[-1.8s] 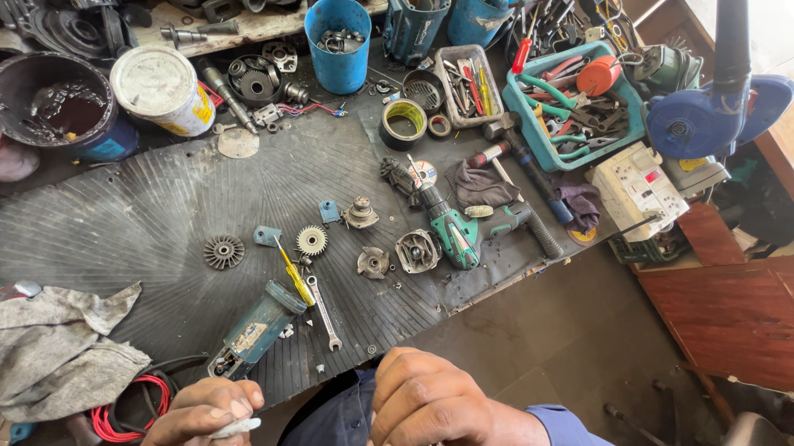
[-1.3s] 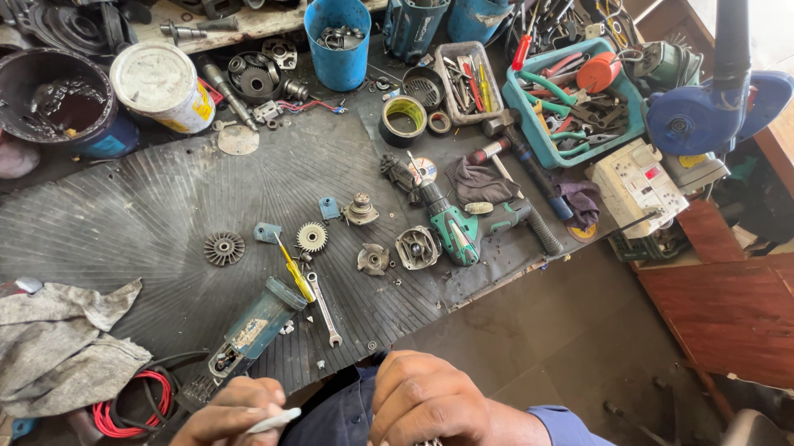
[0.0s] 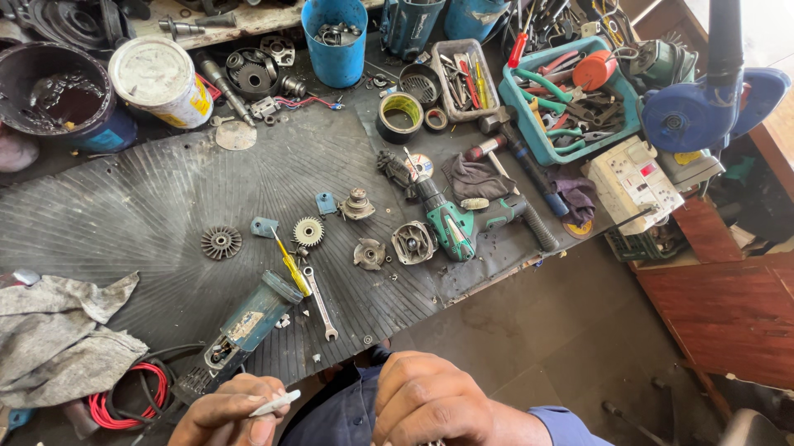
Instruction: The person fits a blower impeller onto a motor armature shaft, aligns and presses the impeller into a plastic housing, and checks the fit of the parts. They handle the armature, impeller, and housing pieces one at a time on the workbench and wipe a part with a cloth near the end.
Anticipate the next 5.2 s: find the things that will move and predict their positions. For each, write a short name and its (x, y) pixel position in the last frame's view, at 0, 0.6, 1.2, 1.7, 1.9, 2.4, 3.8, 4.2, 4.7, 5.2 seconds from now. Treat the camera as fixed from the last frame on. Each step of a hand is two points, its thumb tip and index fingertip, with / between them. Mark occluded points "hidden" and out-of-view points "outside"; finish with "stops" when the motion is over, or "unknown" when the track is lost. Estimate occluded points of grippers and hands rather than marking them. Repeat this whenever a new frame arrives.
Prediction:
motor armature with finned impeller: hidden (420, 370) (414, 366) (470, 353) (469, 344) (446, 361) (448, 366) (439, 346) (457, 307) (523, 313)
small silver glue tube: (275, 404) (284, 400) (287, 395) (286, 360) (331, 351) (405, 348) (385, 339) (381, 333) (370, 277) (329, 163)
left hand: (266, 415)/(252, 400) (274, 418)/(263, 397) (277, 411)/(267, 389) (265, 379)/(277, 361) (310, 372)/(317, 361) (365, 362)/(369, 346) (384, 346)/(390, 330) (385, 339)/(391, 319) (381, 261)/(387, 241) (412, 217)/(399, 190)
right hand: (412, 445)/(395, 443) (398, 420)/(377, 371) (395, 414)/(375, 370) (404, 359)/(426, 345) (404, 357)/(422, 344) (386, 359)/(388, 342) (397, 366)/(400, 351) (391, 349)/(400, 336) (420, 331)/(419, 294) (480, 333)/(466, 297)

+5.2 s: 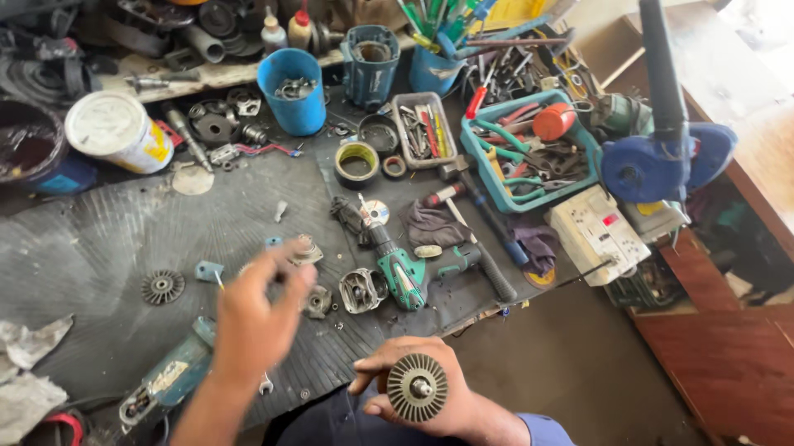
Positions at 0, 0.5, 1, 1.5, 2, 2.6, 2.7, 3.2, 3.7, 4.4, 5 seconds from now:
motor armature with finned impeller: (417, 387) (404, 419) hidden hidden hidden hidden hidden hidden (290, 415) (260, 389) (260, 367)
left hand: (309, 278)/(300, 250) (378, 425)/(356, 376) (381, 430)/(395, 411) outside outside outside outside (273, 430)/(296, 411) (265, 413)/(279, 395) (245, 406)/(180, 320) (275, 406)/(182, 307)
right hand: (367, 409)/(357, 366) (372, 438)/(355, 409) (373, 429)/(369, 421) outside outside outside outside (260, 428)/(281, 414) (253, 413)/(273, 398) (236, 437)/(239, 408) (231, 413)/(231, 389)

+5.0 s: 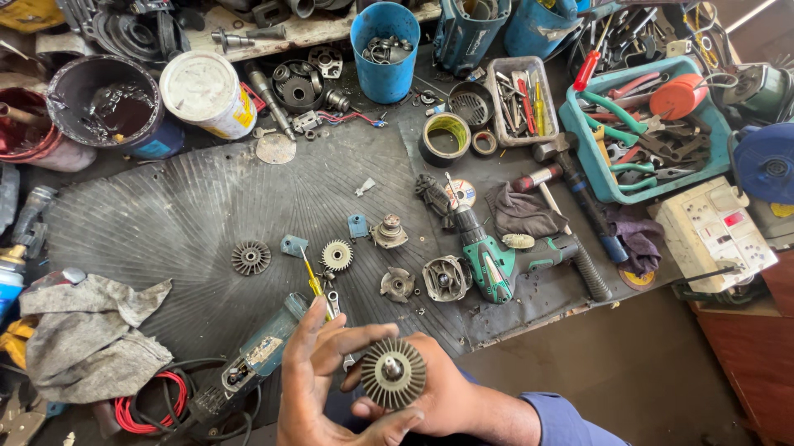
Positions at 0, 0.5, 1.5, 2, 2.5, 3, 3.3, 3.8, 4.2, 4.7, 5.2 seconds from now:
motor armature with finned impeller: (392, 373) (390, 367) (389, 365) (381, 361) (371, 370) (401, 407) (410, 424) (413, 427) (435, 440) (428, 439) (417, 433)
left hand: (419, 422)/(318, 305) (408, 421)/(311, 304) (407, 413)/(314, 301) (395, 396)/(304, 298) (337, 345)/(310, 283) (390, 436)/(303, 349) (377, 445)/(308, 371) (383, 441)/(317, 373) (361, 436)/(409, 413) (339, 426)/(414, 414) (388, 443)/(340, 390)
right hand: (362, 415)/(358, 388) (363, 410)/(357, 384) (362, 409)/(355, 380) (367, 410)/(351, 378) (402, 393)/(343, 373) (374, 442)/(359, 392) (375, 440)/(369, 408) (385, 442)/(388, 379) outside/(384, 426) (409, 445)/(382, 422) (375, 444)/(372, 431)

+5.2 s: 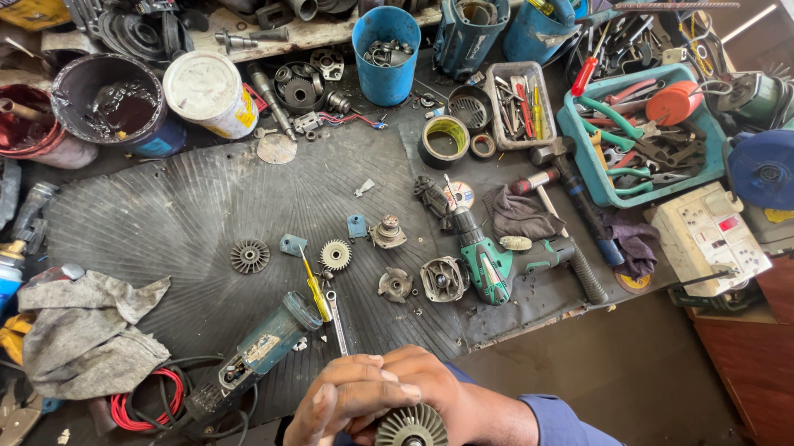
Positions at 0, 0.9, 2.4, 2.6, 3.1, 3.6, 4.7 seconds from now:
motor armature with finned impeller: (412, 427) hidden (428, 436) (421, 430) (417, 421) (415, 419) (418, 425)
left hand: (383, 437)/(336, 383) outside outside/(354, 396) outside/(328, 366) (377, 438)/(331, 354) (357, 441)/(329, 349) (368, 440)/(347, 356)
right hand: (370, 439)/(367, 425) outside/(465, 441) outside/(409, 402) outside/(398, 389) outside/(394, 375) (386, 437)/(404, 373) outside/(404, 377)

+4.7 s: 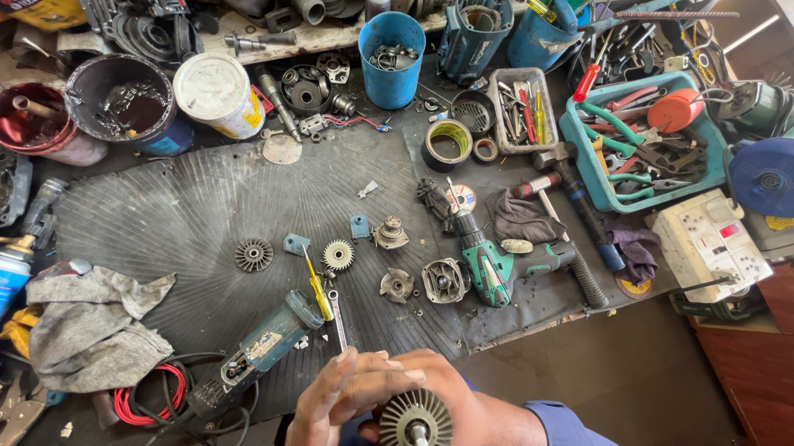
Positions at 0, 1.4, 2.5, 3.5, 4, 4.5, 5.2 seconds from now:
motor armature with finned impeller: (416, 421) (413, 420) (409, 411) (349, 341) (341, 365) (351, 399) outside
left hand: (366, 434)/(347, 351) (378, 436)/(356, 361) (370, 422)/(355, 349) (356, 392)/(226, 266) (350, 431)/(224, 289) outside/(254, 329) outside/(156, 406)
right hand: outside/(402, 374) (396, 437)/(404, 376) (398, 437)/(406, 363) (394, 402)/(355, 332) (362, 415)/(352, 376) (334, 431)/(340, 363) outside

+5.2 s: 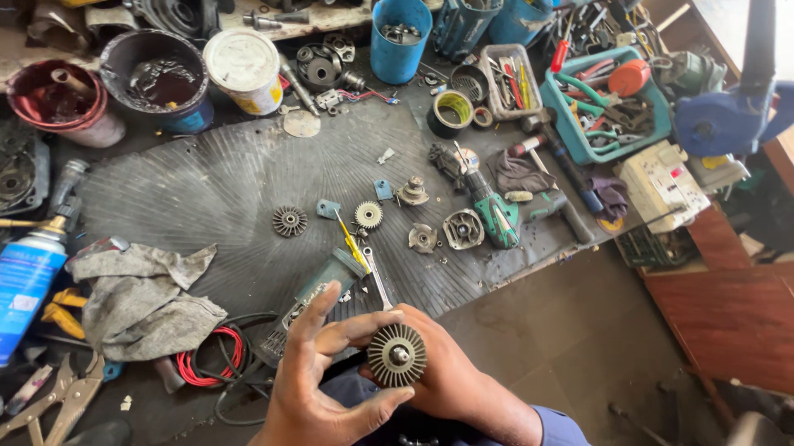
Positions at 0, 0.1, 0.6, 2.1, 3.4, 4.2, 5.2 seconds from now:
motor armature with finned impeller: (396, 356) (394, 367) (381, 393) outside outside (438, 385) (416, 364)
left hand: (402, 397)/(327, 289) (400, 409)/(329, 304) (380, 442)/(320, 323) outside outside (381, 430)/(364, 350) (355, 372)/(351, 312)
right hand: (366, 378)/(365, 344) (362, 386)/(365, 350) (372, 413)/(368, 376) outside outside (480, 409)/(407, 370) (461, 355)/(376, 356)

